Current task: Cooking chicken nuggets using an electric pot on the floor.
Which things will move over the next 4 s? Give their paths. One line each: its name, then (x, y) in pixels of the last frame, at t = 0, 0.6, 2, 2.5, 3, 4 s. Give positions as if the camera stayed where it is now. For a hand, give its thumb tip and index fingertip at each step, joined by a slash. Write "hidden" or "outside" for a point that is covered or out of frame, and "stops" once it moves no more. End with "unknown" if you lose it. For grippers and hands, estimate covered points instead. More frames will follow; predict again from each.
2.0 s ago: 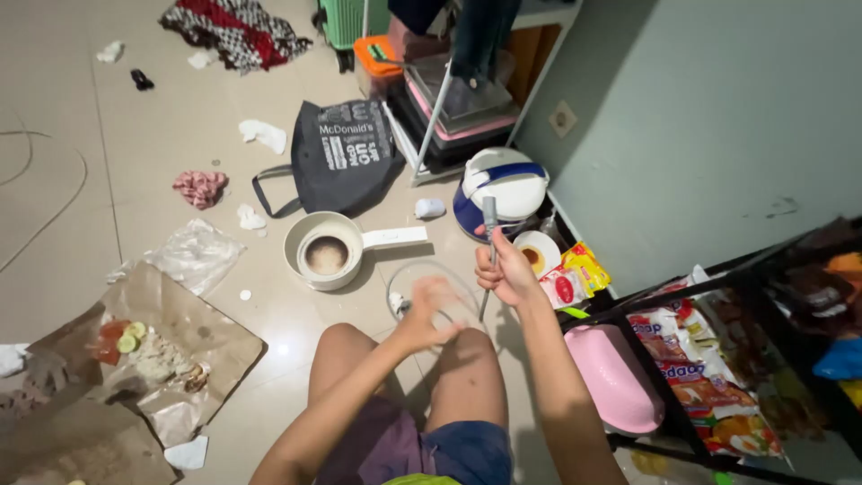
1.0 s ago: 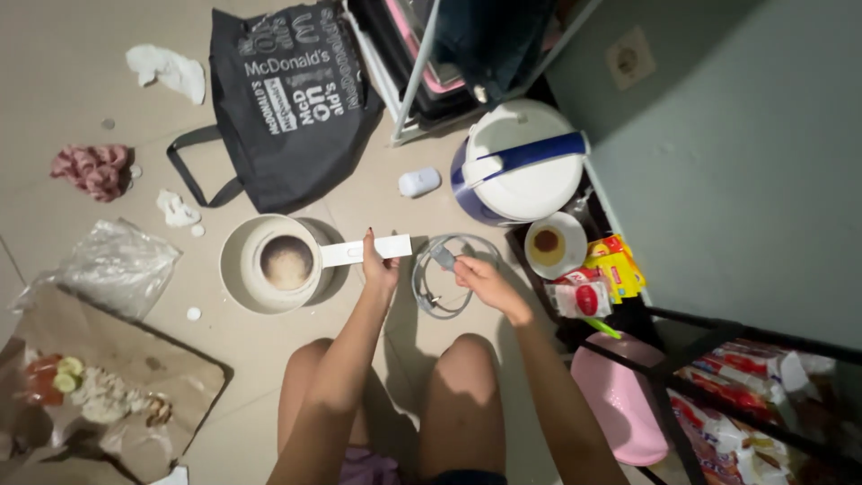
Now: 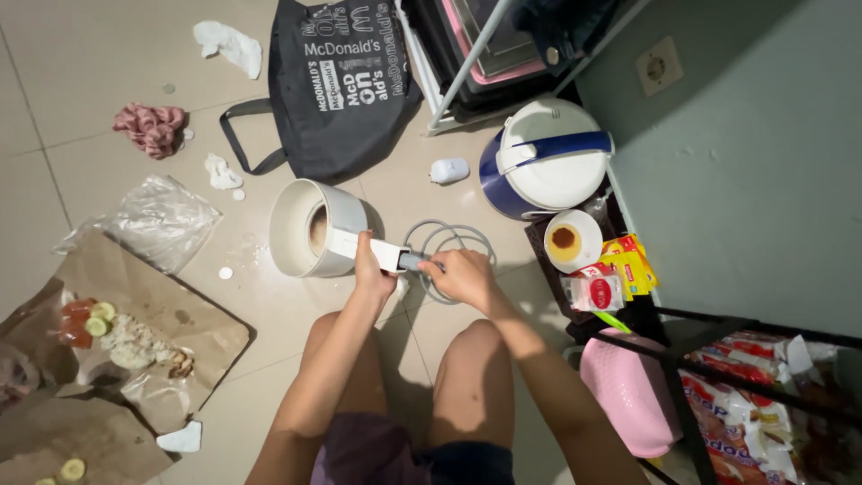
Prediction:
white electric pot with handle: (321, 230) (296, 220) (284, 223) stops
gray power cord: (448, 247) (436, 247) (460, 261) (572, 221) (576, 209) (544, 226)
left hand: (368, 231)/(374, 240) (369, 230)/(374, 236) (456, 256)/(451, 238) (584, 194)/(601, 151) (591, 168)/(612, 127) (617, 130)/(605, 73)
right hand: (420, 266)/(432, 270) (415, 252)/(425, 255) (515, 253)/(523, 244) (635, 134)/(624, 123) (645, 85)/(656, 77) (625, 90)/(629, 85)

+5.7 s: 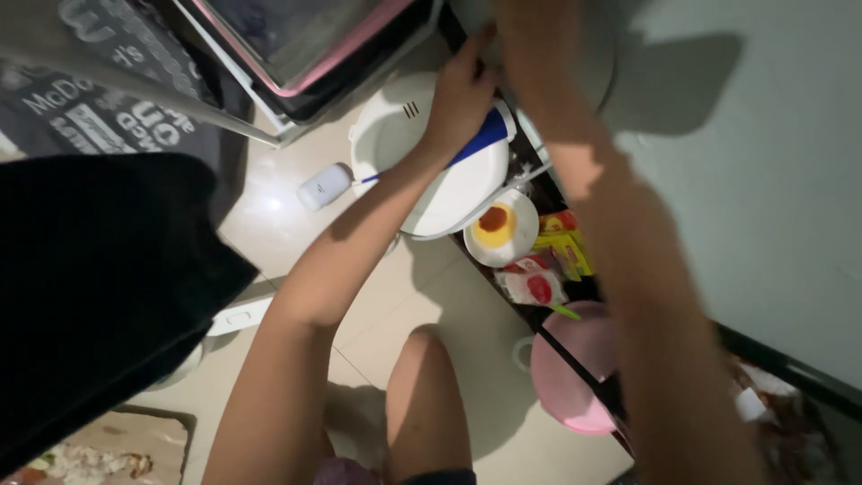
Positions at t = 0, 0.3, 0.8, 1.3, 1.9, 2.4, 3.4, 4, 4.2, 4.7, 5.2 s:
white electric pot with handle: (182, 353) (182, 353) (182, 353) (182, 353) (182, 353) (182, 353) (164, 349) (147, 358) (118, 390) stops
white bowl: (501, 226) (501, 226) (500, 227) (510, 223) (508, 276) (402, 386) (310, 286) (294, 276) (273, 273) (152, 298) (114, 296)
left hand: (495, 73)/(489, 14) (480, 218)/(487, 201) (472, 244)/(468, 247) (479, 241)/(478, 233) (464, 303)/(465, 276) (330, 448)/(334, 412) (289, 296)/(258, 299) (279, 286)/(275, 278) (284, 316)/(296, 305) (73, 359)/(71, 329) (25, 362)/(43, 332)

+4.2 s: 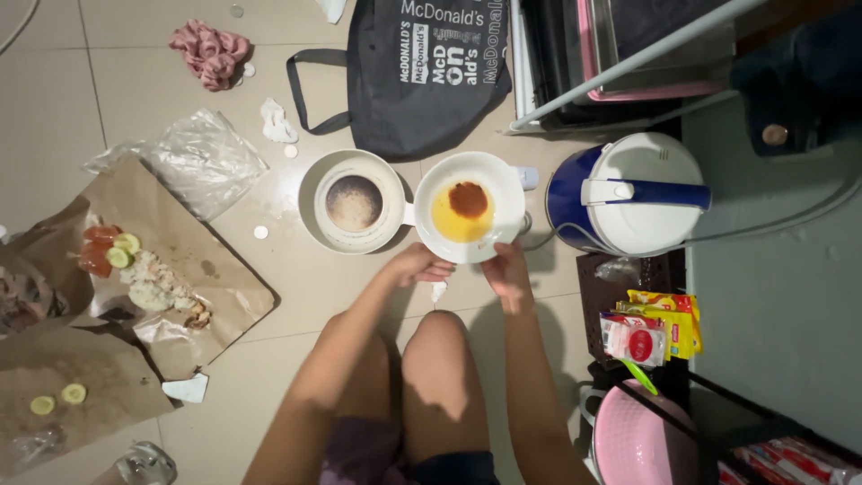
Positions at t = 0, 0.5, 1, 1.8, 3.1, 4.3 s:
white bowl: (469, 206) (395, 165) (363, 145) stops
left hand: (440, 243)/(449, 242) (345, 163)/(348, 145) (306, 143)/(317, 134) (300, 145)/(314, 135) stops
right hand: (496, 244)/(495, 219) (439, 183)/(433, 155) (406, 153)/(404, 128) (404, 152)/(403, 123) stops

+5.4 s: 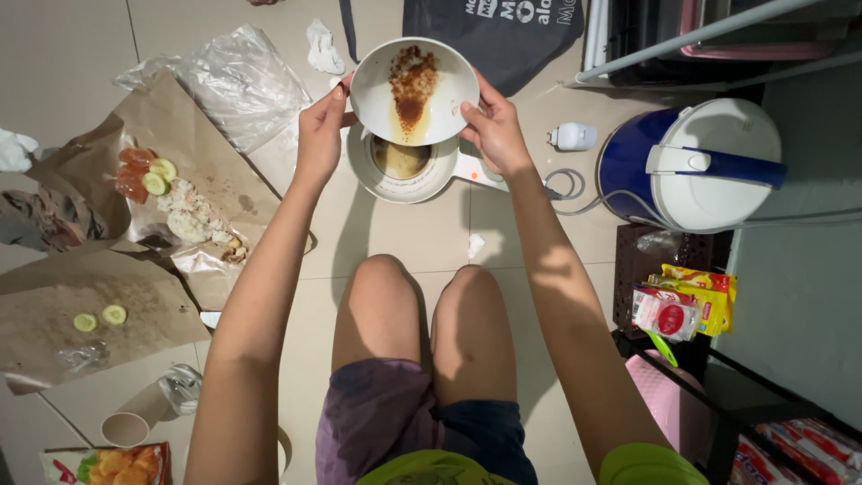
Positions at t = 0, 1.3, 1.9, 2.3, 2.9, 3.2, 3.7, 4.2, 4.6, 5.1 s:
white bowl: (414, 92) (414, 123) (400, 105) (410, 112) (405, 113) (405, 107) (431, 106) (526, 175) (620, 267) (674, 278)
small crumpled white tissue: (475, 244) (475, 244) (461, 246) (415, 195) (463, 229) (465, 230) stops
left hand: (339, 88)/(356, 75) (361, 124)/(369, 100) (354, 144)/(350, 119) (360, 147)/(359, 124) (359, 149)/(357, 127) (361, 146)/(360, 124) (382, 141)/(380, 119) (460, 179)/(464, 158) (573, 246)/(583, 225) (595, 263)/(589, 246)
right hand: (463, 104)/(466, 66) (463, 117)/(462, 86) (463, 234)/(461, 229) (430, 164)/(427, 147) (462, 225)/(463, 214) (477, 175)/(479, 169) (476, 169)/(482, 166) (568, 231)/(552, 213) (612, 291)/(612, 276) (640, 303)/(642, 303)

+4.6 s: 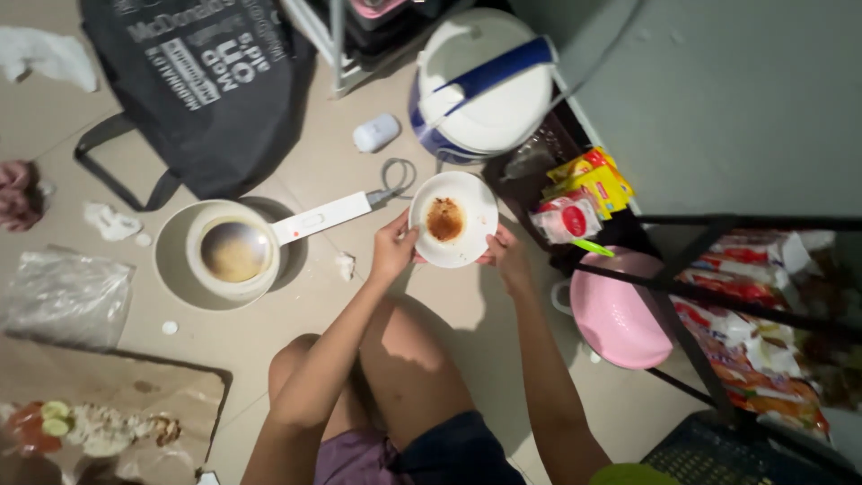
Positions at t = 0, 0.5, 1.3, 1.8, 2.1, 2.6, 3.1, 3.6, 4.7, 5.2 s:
white bowl: (453, 220) (552, 180) (532, 180) (572, 213) stops
clear cooking oil bottle: hidden hidden hidden hidden hidden outside outside outside (760, 438) outside
green bottle cap: hidden hidden hidden hidden hidden outside outside outside (781, 425) outside
left hand: (417, 229)/(416, 205) (461, 223)/(455, 211) (525, 197)/(510, 183) (378, 261)/(371, 243) (328, 294)/(313, 273) (454, 338)/(448, 310) (398, 352)/(394, 329) (519, 379)/(524, 362) (746, 385)/(734, 357) (730, 454)/(751, 398)
right hand: (488, 234)/(486, 221) (552, 216)/(554, 214) (529, 210)/(531, 206) (488, 251)/(490, 237) (466, 260)/(470, 239) (583, 316)/(581, 293) (563, 313)/(561, 290) (600, 351)/(588, 333) (729, 388)/(758, 378) (787, 453)/(812, 451)

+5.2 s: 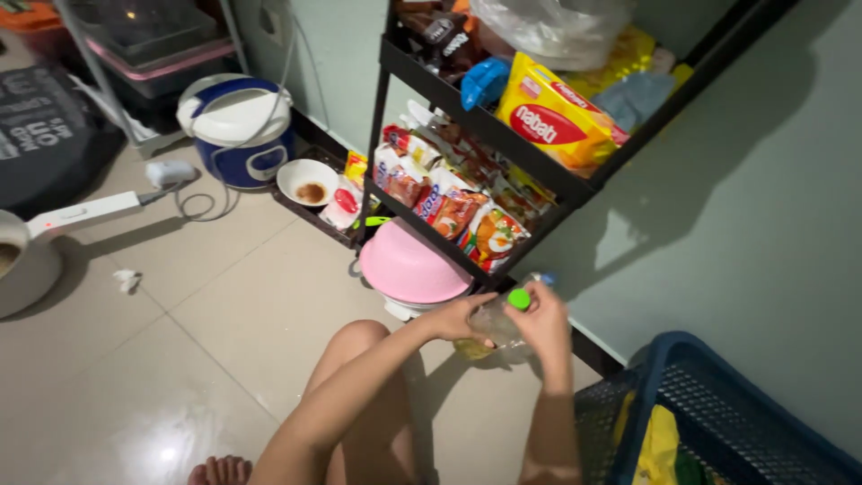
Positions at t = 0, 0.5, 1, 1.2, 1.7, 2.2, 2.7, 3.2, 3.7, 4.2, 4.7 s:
clear cooking oil bottle: (489, 327) (127, 251) outside outside outside outside outside outside outside outside outside
green bottle cap: (519, 299) (197, 183) outside outside outside outside outside outside outside outside outside
left hand: (490, 345)/(494, 291) (252, 257)/(219, 174) outside outside outside outside outside outside outside outside outside
right hand: (506, 306)/(523, 297) (214, 199)/(239, 166) outside outside outside outside outside outside outside outside outside

